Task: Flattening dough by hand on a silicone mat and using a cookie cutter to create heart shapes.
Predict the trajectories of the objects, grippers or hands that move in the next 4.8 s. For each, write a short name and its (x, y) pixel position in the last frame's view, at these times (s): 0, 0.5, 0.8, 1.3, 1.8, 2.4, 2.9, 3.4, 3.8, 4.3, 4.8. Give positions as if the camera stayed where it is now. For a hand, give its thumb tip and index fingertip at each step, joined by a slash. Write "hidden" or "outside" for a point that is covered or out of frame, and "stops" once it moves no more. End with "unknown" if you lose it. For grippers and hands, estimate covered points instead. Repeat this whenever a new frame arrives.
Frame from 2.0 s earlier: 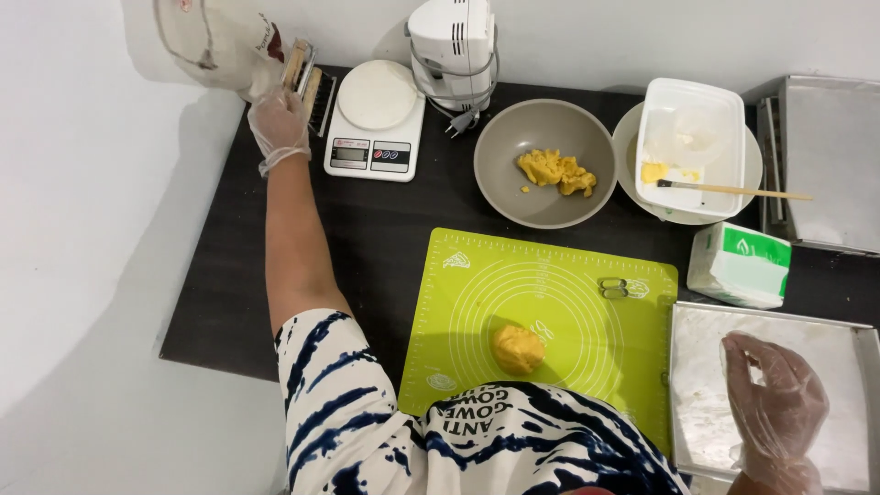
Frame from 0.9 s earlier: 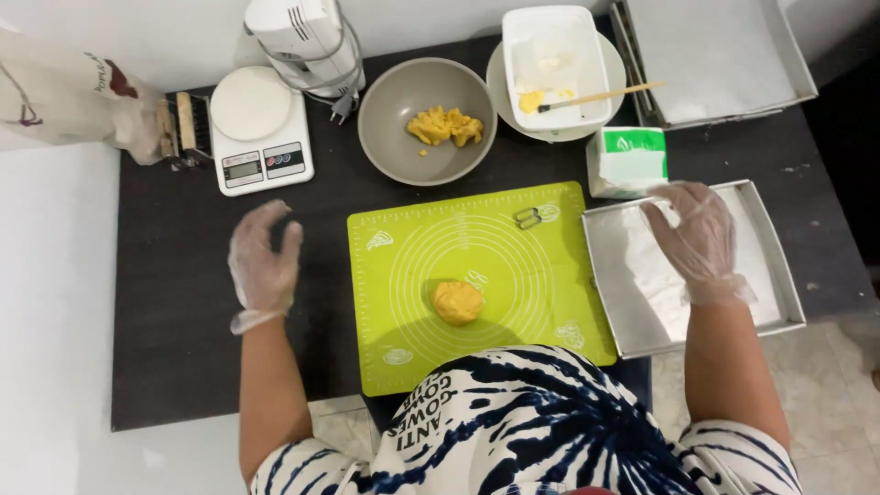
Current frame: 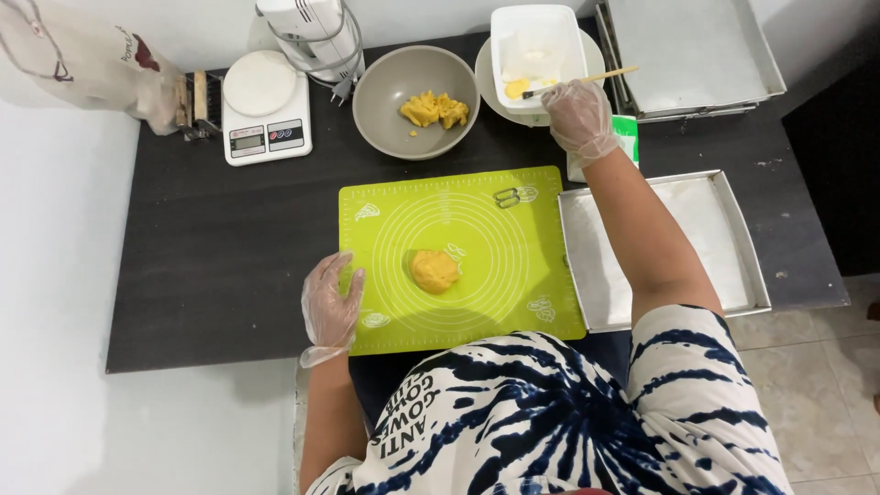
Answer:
white plastic tub with pastry brush: (538, 58) (590, 21) (619, 17) (666, 3) (696, 4) (589, 24) (536, 50) (531, 77) stops
heart-shaped metal cookie cutter: hidden (535, 59) (535, 59) (535, 59) (535, 59) (491, 74) (411, 209) (410, 238) (450, 262) (473, 280) (480, 273)
left hand: (361, 272)/(351, 257) (404, 228)/(399, 213) (436, 195)/(434, 182) (497, 67)/(506, 67) (501, 57)/(497, 51) (487, 80)/(487, 79) (409, 219)/(407, 212) (407, 248)/(405, 243) (447, 270)/(449, 267) (466, 283)/(472, 286) (470, 270)/(480, 273)
right hand: (561, 101)/(557, 102) (606, 60)/(605, 62) (637, 55)/(634, 60) (711, 74)/(685, 71) (742, 85)/(711, 84) (616, 78)/(613, 84) (554, 98)/(558, 106) (501, 144)/(495, 131) (462, 276)/(451, 244) (480, 277)/(477, 270) (487, 261)/(483, 261)

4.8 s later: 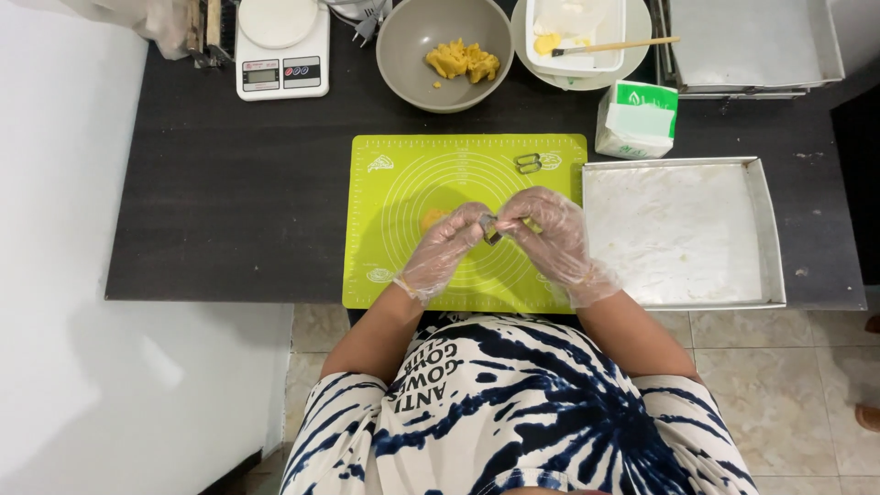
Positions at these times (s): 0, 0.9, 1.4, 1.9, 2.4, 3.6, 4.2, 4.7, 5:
heart-shaped metal cookie cutter: (492, 230) (507, 223) (509, 219) (503, 214) (516, 219) (542, 224) stops
smooth ball of yellow dough: (437, 224) (437, 224) (437, 224) (437, 224) (437, 224) (443, 226) (394, 181) (358, 191) (398, 173)
left hand: (483, 226)/(492, 231) (501, 229)/(502, 232) (499, 222)/(503, 228) (494, 211)/(501, 212) (504, 225)/(504, 223) (409, 238)/(394, 191) (360, 227)/(343, 195) stops
right hand: (502, 216)/(498, 216) (516, 211)/(513, 206) (527, 210)/(514, 202) (522, 206)/(521, 195) (529, 212)/(523, 205) (443, 250)/(430, 211) (394, 195)/(388, 173) (356, 205)/(348, 183) (395, 163)/(393, 144)

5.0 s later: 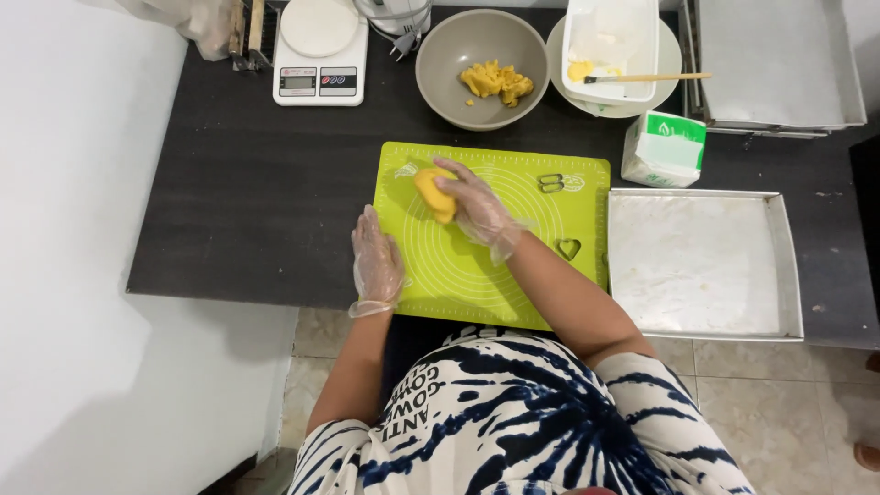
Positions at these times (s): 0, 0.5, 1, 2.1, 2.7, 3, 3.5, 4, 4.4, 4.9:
smooth ball of yellow dough: (436, 194) (500, 238) (491, 237) (504, 232) (503, 272) (505, 275) (487, 272) (491, 246) (494, 269) (505, 229)
left hand: (392, 239)/(373, 211) (474, 230)/(496, 201) (486, 232)/(483, 202) (510, 240)/(495, 201) (482, 251)/(473, 209) (479, 248)/(482, 213) (448, 238)/(472, 205) (492, 231)/(488, 206) (466, 222)/(451, 187) (453, 222)/(460, 175)
right hand: (435, 185)/(432, 166) (469, 236)/(475, 221) (514, 205)/(493, 224) (531, 221)/(501, 220) (471, 268)/(471, 244) (480, 261)/(476, 248) (454, 269)/(465, 244) (519, 210)/(481, 217) (464, 266)/(466, 241) (538, 205)/(503, 202)

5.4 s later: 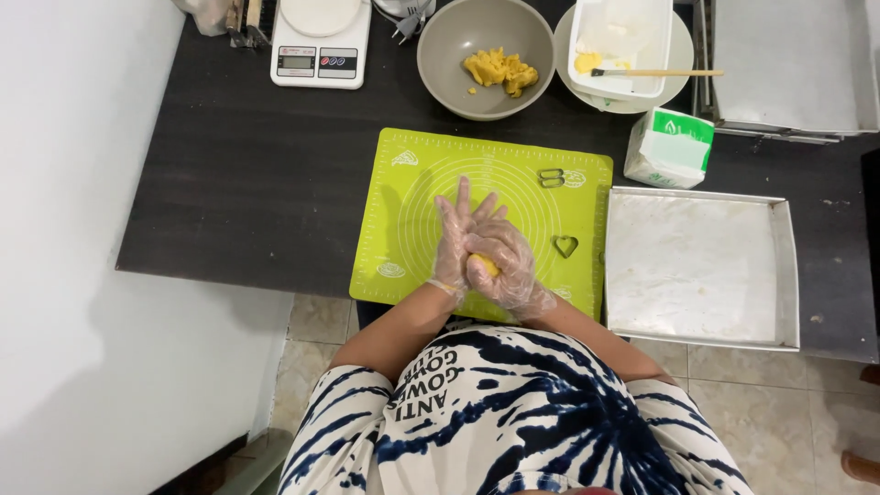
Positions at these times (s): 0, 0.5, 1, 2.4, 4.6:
smooth ball of yellow dough: (483, 264) (476, 228) (486, 252) (464, 236) hidden
left hand: (429, 196)/(463, 174) (428, 195)/(445, 158) (428, 197)/(450, 171) (414, 191)/(427, 162) (427, 198)/(446, 148)
right hand: (466, 262)/(460, 241) (478, 214)/(469, 183) (461, 241)/(454, 229) (461, 246)/(445, 202) (449, 215)/(455, 193)

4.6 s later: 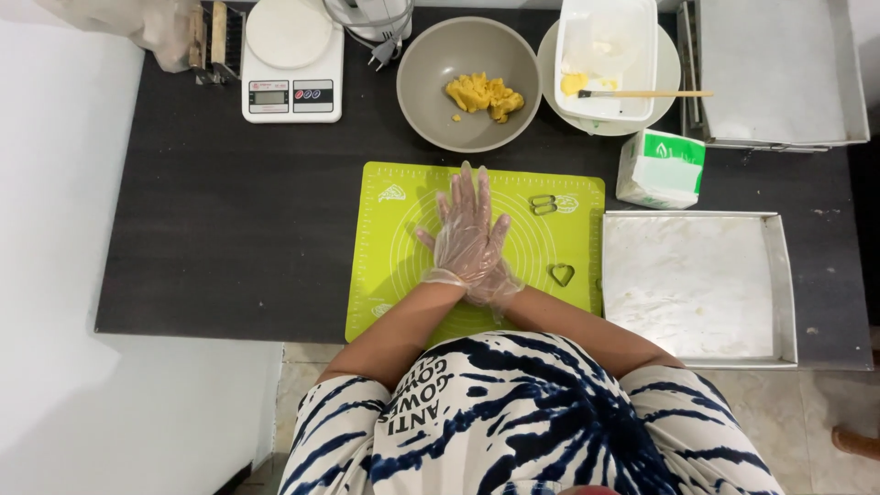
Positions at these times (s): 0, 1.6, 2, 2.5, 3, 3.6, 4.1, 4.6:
smooth ball of yellow dough: hidden (465, 284) (471, 273) stops
left hand: (419, 236)/(436, 185) (459, 183)/(436, 142) (448, 231)/(412, 195) (471, 271)/(419, 218) (467, 271)/(417, 221) (471, 318)/(468, 270) stops
right hand: (441, 243)/(446, 218) (449, 205)/(449, 177) (465, 220)/(478, 177) (450, 217)/(455, 176) (458, 201)/(465, 163) (468, 308)/(463, 268) (479, 309)/(476, 280) (486, 317)/(480, 280)

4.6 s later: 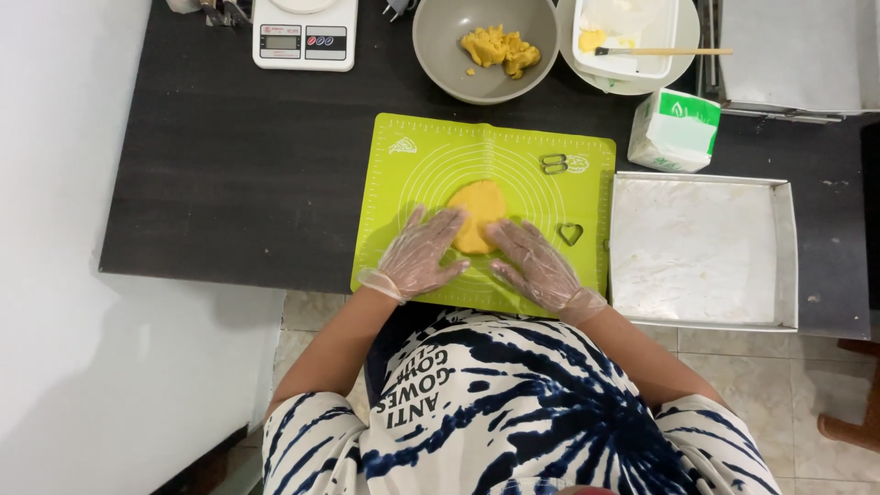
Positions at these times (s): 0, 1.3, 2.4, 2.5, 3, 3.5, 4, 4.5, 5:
left hand: (470, 265)/(466, 217) (407, 165)/(391, 128) (386, 181)/(377, 160) (400, 197)/(397, 172) (432, 221)/(409, 178) stops
right hand: (489, 267)/(484, 230) (420, 216)/(410, 181) (407, 228)/(388, 184) (422, 226)/(396, 179) (424, 222)/(405, 170) (455, 168)/(439, 128) (526, 131)/(472, 105) (471, 155)/(452, 130) (448, 191)/(423, 154)

